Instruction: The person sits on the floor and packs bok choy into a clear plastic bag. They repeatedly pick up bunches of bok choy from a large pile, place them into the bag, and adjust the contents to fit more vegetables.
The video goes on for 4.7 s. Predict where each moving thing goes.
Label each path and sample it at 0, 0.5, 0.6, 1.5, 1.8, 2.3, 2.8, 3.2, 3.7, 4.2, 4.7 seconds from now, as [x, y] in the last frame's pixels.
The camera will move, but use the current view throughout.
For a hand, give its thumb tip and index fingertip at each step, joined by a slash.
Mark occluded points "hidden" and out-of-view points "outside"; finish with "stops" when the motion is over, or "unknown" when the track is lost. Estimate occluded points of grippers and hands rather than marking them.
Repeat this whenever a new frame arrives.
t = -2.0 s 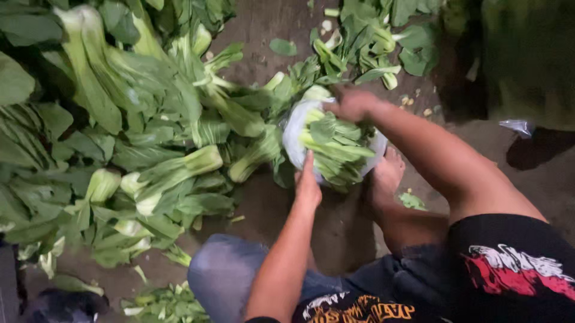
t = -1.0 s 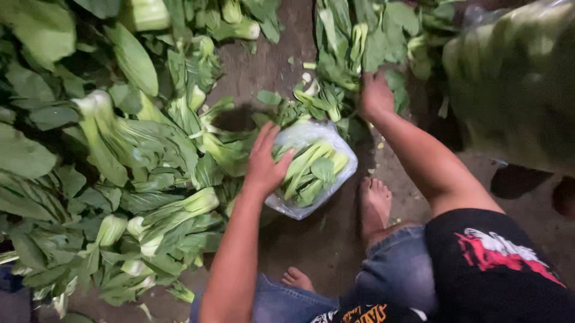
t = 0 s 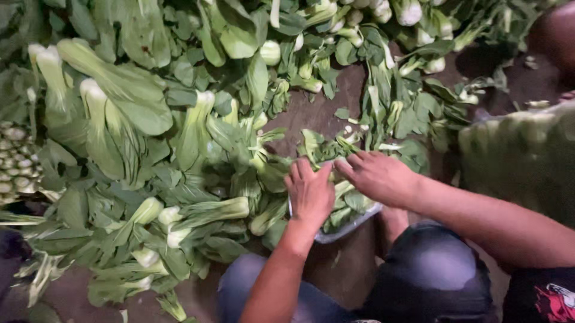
clear plastic bag: [337, 205] [334, 186] stops
bunch of bok choy: hidden [278, 175] [281, 176] [302, 158] [274, 169] [283, 131] [295, 175] [288, 186] [248, 161] [270, 179] [275, 192]
left hand: [324, 181]/[326, 171] [269, 176]/[260, 168] [273, 175]/[262, 167] [275, 151]/[265, 131] [242, 163]/[231, 146] [289, 134]/[246, 106] [266, 176]/[255, 135] [255, 199]/[250, 146] [222, 182]/[187, 128] [253, 198]/[223, 146] [263, 189]/[250, 157]
right hand: [358, 180]/[342, 164] outside [297, 10]/outside outside outside [297, 139]/[279, 100] outside outside [303, 163]/[273, 145] [280, 175]/[265, 137] [271, 166]/[256, 142]

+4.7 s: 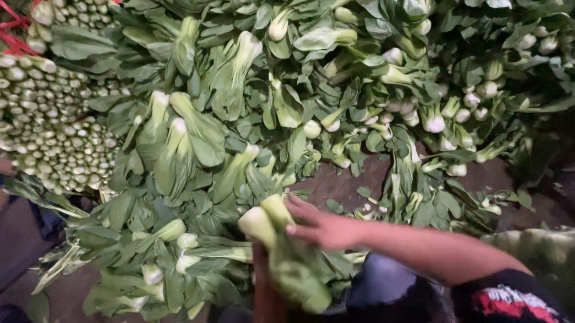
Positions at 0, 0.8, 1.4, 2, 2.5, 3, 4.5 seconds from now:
bunch of bok choy: [286, 247] [271, 243] [275, 219] [292, 270] [293, 262] [299, 252] [315, 242]
left hand: [276, 240]/[274, 212] [245, 235]/[233, 198] [286, 226]/[274, 206] [279, 249]/[278, 229] [278, 241]/[284, 219] [299, 262]/[251, 218] [324, 235]/[305, 207]
right hand: [288, 219]/[282, 198] [342, 141]/[350, 112] [283, 223]/[284, 189] [330, 80]/[325, 70] [399, 164]/[397, 136] [311, 271]/[322, 204] [367, 180]/[368, 182]

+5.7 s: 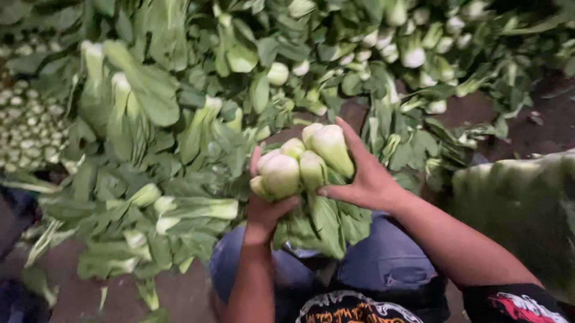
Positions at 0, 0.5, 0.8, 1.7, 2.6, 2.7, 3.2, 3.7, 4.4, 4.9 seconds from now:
clear plastic bag: [309, 184] [309, 184] [305, 196] [297, 220] [320, 224] [320, 223] [320, 222] [322, 223] [325, 227] [325, 228]
bunch of bok choy: [310, 179] [304, 181] [291, 173] [347, 227] [315, 246] [313, 242] [311, 233] [316, 234] [320, 237] [321, 240]
left hand: [297, 203]/[257, 151] [302, 197]/[244, 162] [291, 192]/[259, 160] [272, 232]/[279, 217] [283, 256]/[281, 252] [285, 256]/[285, 255] [295, 258]/[281, 243] [296, 265]/[295, 258] [299, 270]/[300, 255] [295, 265]/[289, 257]
right hand: [321, 193]/[340, 119] [323, 165]/[328, 127] [296, 209]/[320, 122] [345, 256]/[360, 192] [324, 259]/[303, 214] [320, 255]/[306, 210] [310, 246]/[282, 228] [321, 258]/[291, 225] [311, 250]/[301, 227] [318, 273]/[296, 242]

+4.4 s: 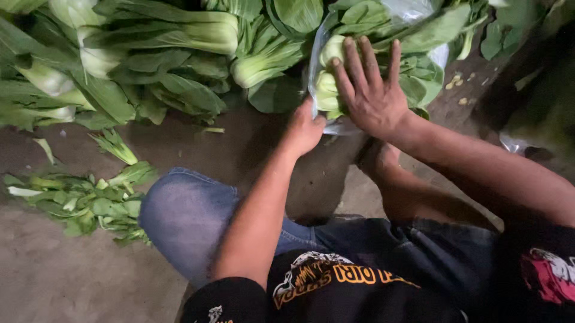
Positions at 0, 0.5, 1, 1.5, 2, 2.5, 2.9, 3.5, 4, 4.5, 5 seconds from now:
clear plastic bag: [377, 63] [373, 64] [372, 58] [370, 56] [381, 52] [382, 43] [383, 51] [374, 59] [371, 63] [368, 57] [374, 64]
bunch of bok choy: [368, 79] [369, 83] [365, 78] [362, 84] [393, 63] [411, 47] [399, 60] [381, 81] [370, 87] [375, 67] [378, 82]
left hand: [321, 116]/[321, 95] [314, 108]/[303, 95] [313, 54]/[317, 54] [310, 56]/[298, 36] [326, 51]/[317, 41] [376, 51]/[360, 29] [380, 44]/[363, 21] [320, 100]/[316, 97] [308, 103]/[302, 93] [310, 91]/[302, 82] [307, 36]/[301, 27]
right hand: [347, 94]/[342, 58] [350, 124]/[330, 82] [343, 100]/[330, 55] [342, 79]/[328, 50] [343, 84]/[335, 45] [361, 72]/[352, 38] [372, 58]/[370, 24] [357, 113]/[341, 79] [365, 114]/[335, 116] [359, 118]/[334, 112] [334, 64]/[335, 27]

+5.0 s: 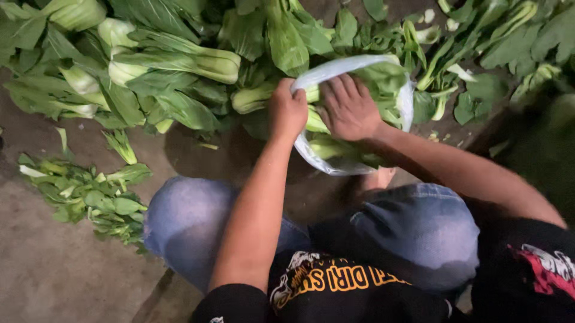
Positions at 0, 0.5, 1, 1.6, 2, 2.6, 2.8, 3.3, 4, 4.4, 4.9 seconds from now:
clear plastic bag: [352, 115] [352, 112] [358, 118] [361, 93] stops
bunch of bok choy: [350, 130] [350, 129] [358, 110] stops
bok choy head with loose leaves: hidden hidden hidden outside [518, 12] hidden hidden hidden hidden outside outside
left hand: [300, 83]/[296, 76] [307, 81]/[301, 70] [295, 92]/[283, 80] [252, 103]/[246, 91] [253, 85]/[248, 73] [262, 67]/[252, 38] [291, 72]/[282, 43] [301, 33]/outside outside outside unknown
right hand: [318, 110]/[321, 80] [333, 107]/[320, 84] [339, 81]/[339, 66] outside [522, 28]/outside unknown

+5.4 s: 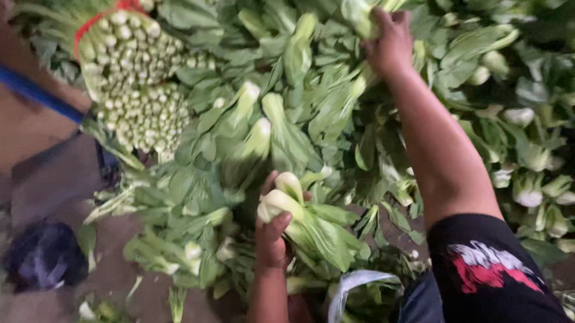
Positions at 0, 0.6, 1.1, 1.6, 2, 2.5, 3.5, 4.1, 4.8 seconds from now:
bunch of bok choy: [307, 223] [320, 225] [310, 257] [319, 265] [358, 255] [353, 263] [364, 269] [371, 283] [372, 293]
left hand: [286, 217]/[276, 174] [307, 211]/[293, 177] [276, 255]/[297, 199] [285, 263]/[304, 204] [339, 239]/[334, 204] [331, 239]/[333, 216] [350, 261]/[335, 213] [364, 284]/[357, 222] [343, 265]/[350, 226]
right hand: [359, 42]/[370, 4] [317, 225]/[314, 171] [481, 16]/[511, 16] [519, 70]/[545, 45] [399, 229]/[401, 202] [379, 225]/[367, 206] [376, 270]/[375, 237] [374, 297]/[377, 252] [395, 246]/[388, 204]

